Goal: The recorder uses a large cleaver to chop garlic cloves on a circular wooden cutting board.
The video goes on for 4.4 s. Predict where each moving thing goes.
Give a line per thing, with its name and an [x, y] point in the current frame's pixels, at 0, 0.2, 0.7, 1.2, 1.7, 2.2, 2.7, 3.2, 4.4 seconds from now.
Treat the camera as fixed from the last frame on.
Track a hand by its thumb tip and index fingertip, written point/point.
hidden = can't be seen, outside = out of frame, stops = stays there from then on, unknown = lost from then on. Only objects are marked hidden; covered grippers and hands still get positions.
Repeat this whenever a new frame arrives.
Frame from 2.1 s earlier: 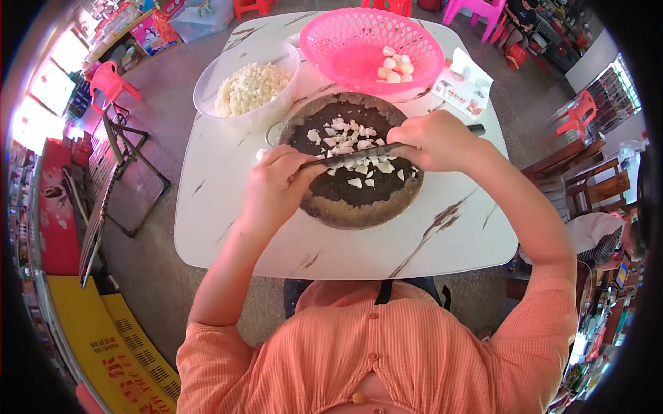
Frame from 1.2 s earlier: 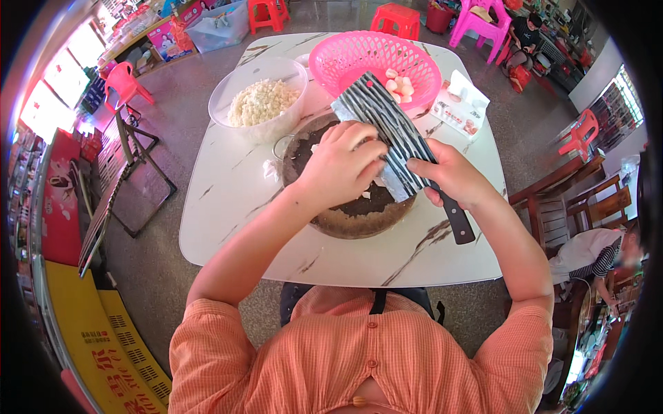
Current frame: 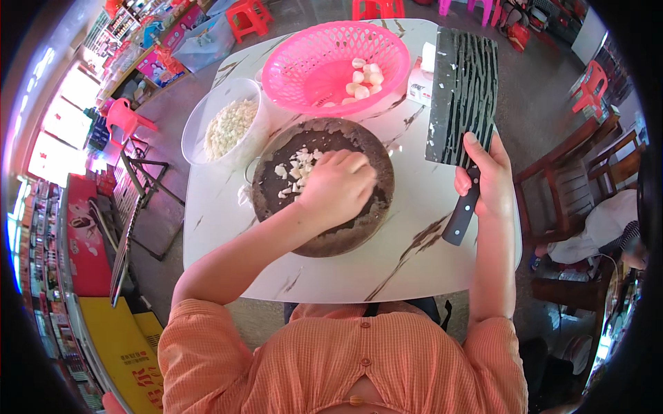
large black cleaver: [463, 112] [478, 114] [490, 115] [489, 113] [486, 116] [478, 117] [474, 115] [429, 131] [370, 198]
pile of chopped garlic: [302, 169] [315, 176] stops
handful of peeled garlic cloves: hidden hidden hidden hidden hidden [353, 82] [324, 91] [276, 178] [306, 196]
left hand: [372, 189]/[369, 176] [371, 159]/[378, 150] [386, 155]/[390, 158] [352, 156]/[354, 150] [347, 82]/[344, 76] [353, 104]/[360, 93] [335, 90]/[331, 85] [282, 203]/[283, 183] [313, 206]/[303, 185]
right hand: [469, 132]/[468, 134] [485, 135]/[480, 134] [495, 133]/[489, 129] [495, 132]/[491, 128] [489, 140]/[487, 137] [485, 141]/[480, 137] [479, 138]/[477, 136] [444, 154]/[442, 150] [399, 226]/[409, 222]

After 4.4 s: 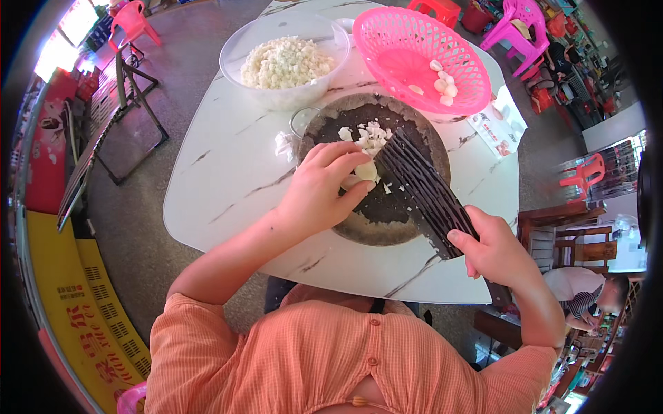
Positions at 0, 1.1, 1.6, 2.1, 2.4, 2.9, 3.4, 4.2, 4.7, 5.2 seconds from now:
large black cleaver: [428, 199] [424, 196] [412, 176] [402, 189] [394, 174] [425, 186] [417, 194] [432, 193] [424, 198] [410, 187]
left hand: [365, 185]/[366, 159] [365, 190]/[366, 184] [363, 189]/[366, 182] [362, 186]/[367, 179] [364, 188]/[368, 179] [367, 178]/[373, 168] [367, 177]/[371, 171] [359, 195]/[365, 178] [356, 177]/[355, 164] [349, 175]/[354, 167]
right hand: [452, 234]/[455, 232] [457, 234]/[464, 225] [446, 221]/[452, 204] [443, 236]/[449, 221] [428, 212]/[437, 200] [453, 226]/[464, 217] [440, 236]/[450, 225] [459, 234]/[468, 224] [454, 242]/[463, 230] [442, 236]/[450, 219]

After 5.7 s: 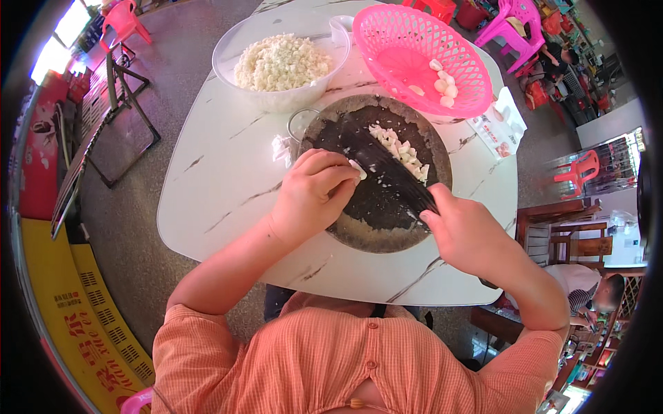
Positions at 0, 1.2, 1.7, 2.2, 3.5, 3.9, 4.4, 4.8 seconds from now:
large black cleaver: [392, 172] [428, 190] [419, 199] [400, 189] [414, 165] [402, 180] [402, 168] [412, 150]
peeled garlic clove: hidden hidden hidden hidden [330, 189] [318, 165] [350, 47] [405, 54]
left hand: [349, 177]/[355, 173] [356, 179]/[364, 166] [353, 181]/[356, 177] [352, 177]/[357, 173] [332, 200]/[343, 180] [322, 175]/[323, 154] [351, 56]/[349, 36] [382, 69]/[380, 49]
right hand: [427, 216]/[435, 200] [458, 233]/[466, 220] [448, 246]/[456, 231] [426, 234]/[435, 224] [444, 215]/[453, 202] [434, 223]/[445, 211] [438, 215]/[447, 200] [446, 202]/[454, 188]

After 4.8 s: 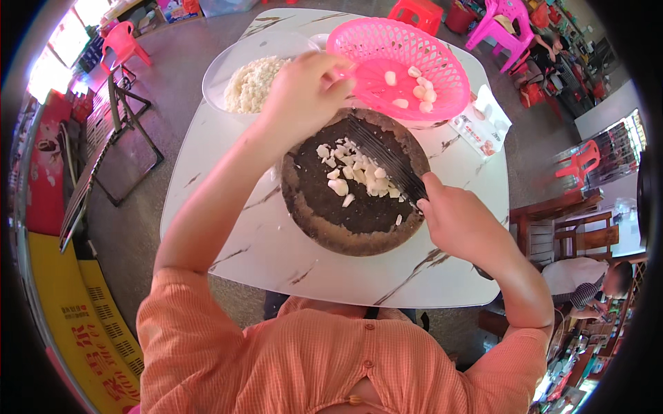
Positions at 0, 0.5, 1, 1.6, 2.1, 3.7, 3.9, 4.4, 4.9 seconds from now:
large black cleaver: [388, 157] [381, 157] [381, 152] [389, 159] [383, 161] [365, 174] [364, 178] [367, 171] [375, 157]
left hand: [351, 84]/[349, 65] [335, 192]/[340, 178] [338, 189]/[334, 180] [334, 188]/[337, 170] [340, 192]/[341, 187] [290, 150]/[292, 143] [290, 149]/[292, 141] [288, 149]/[290, 141] [323, 185]/[321, 168]
right hand: [425, 204]/[433, 191] [416, 194]/[428, 183] [414, 197]/[423, 181] [421, 196]/[429, 179] [415, 207]/[421, 184] [406, 216]/[412, 197] [406, 217]/[413, 199] [405, 220]/[413, 202] [413, 202]/[421, 186]

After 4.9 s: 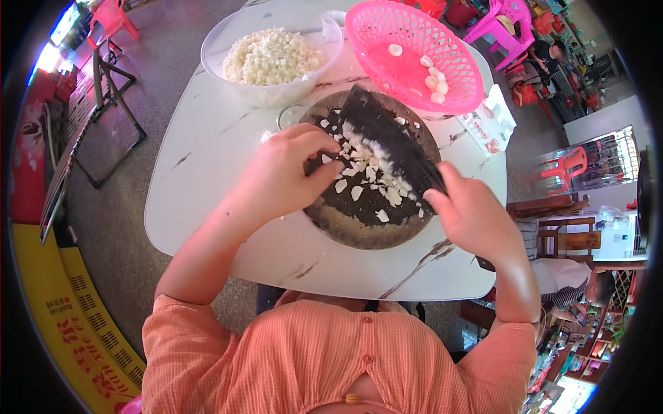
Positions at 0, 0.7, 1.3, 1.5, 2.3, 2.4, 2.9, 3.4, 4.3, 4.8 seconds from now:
large black cleaver: [394, 145] [388, 149] [381, 153] [382, 153] [376, 162] [377, 159] [387, 142] [388, 148] [419, 145] [422, 132]
left hand: [335, 171]/[333, 152] [345, 170]/[346, 155] [357, 188]/[357, 180] [344, 164]/[343, 159] [311, 123]/[304, 119] [315, 123]/[308, 118] [312, 126]/[307, 121] [316, 127]/[309, 123] [373, 160]/[383, 157] [400, 181]/[411, 178]
right hand: [430, 195]/[438, 180] [423, 194]/[432, 180] [419, 199]/[428, 180] [420, 197]/[427, 180] [414, 213]/[421, 192] [418, 204]/[427, 185] [424, 197]/[431, 179] [427, 194]/[436, 179] [437, 185]/[434, 175] [430, 166]/[426, 155]

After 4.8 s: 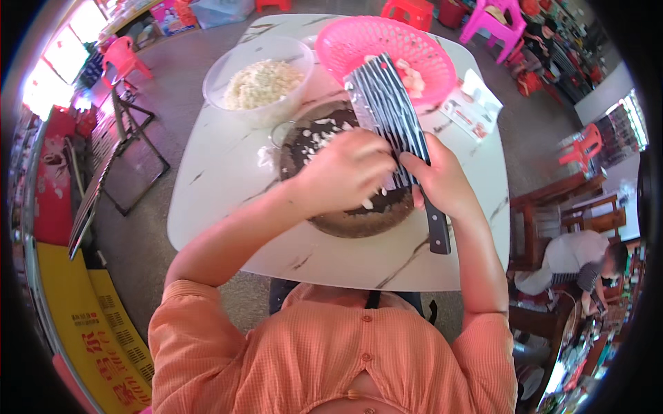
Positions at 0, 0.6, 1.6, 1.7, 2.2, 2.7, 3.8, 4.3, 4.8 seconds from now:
large black cleaver: [392, 126] [378, 141] [351, 211] [349, 215] [372, 185] [395, 130] [363, 141] [374, 139] [370, 152]
pile of chopped garlic: [326, 137] [326, 137] [372, 150] [354, 143] [342, 163] stops
left hand: [378, 173]/[385, 168] [290, 91]/[290, 84] [368, 173]/[374, 169] [377, 175]/[383, 172] [311, 127]/[316, 121] [319, 127]/[325, 119] [293, 146]/[294, 143] [292, 145]/[293, 143] [288, 140]/[289, 138]
right hand: [403, 156]/[401, 147] [423, 179]/[411, 154] [400, 217]/[377, 210] [397, 219]/[374, 212] [435, 207]/[414, 196] [434, 171]/[429, 150] [406, 184]/[410, 169] [414, 175]/[417, 159] [412, 182]/[414, 163]

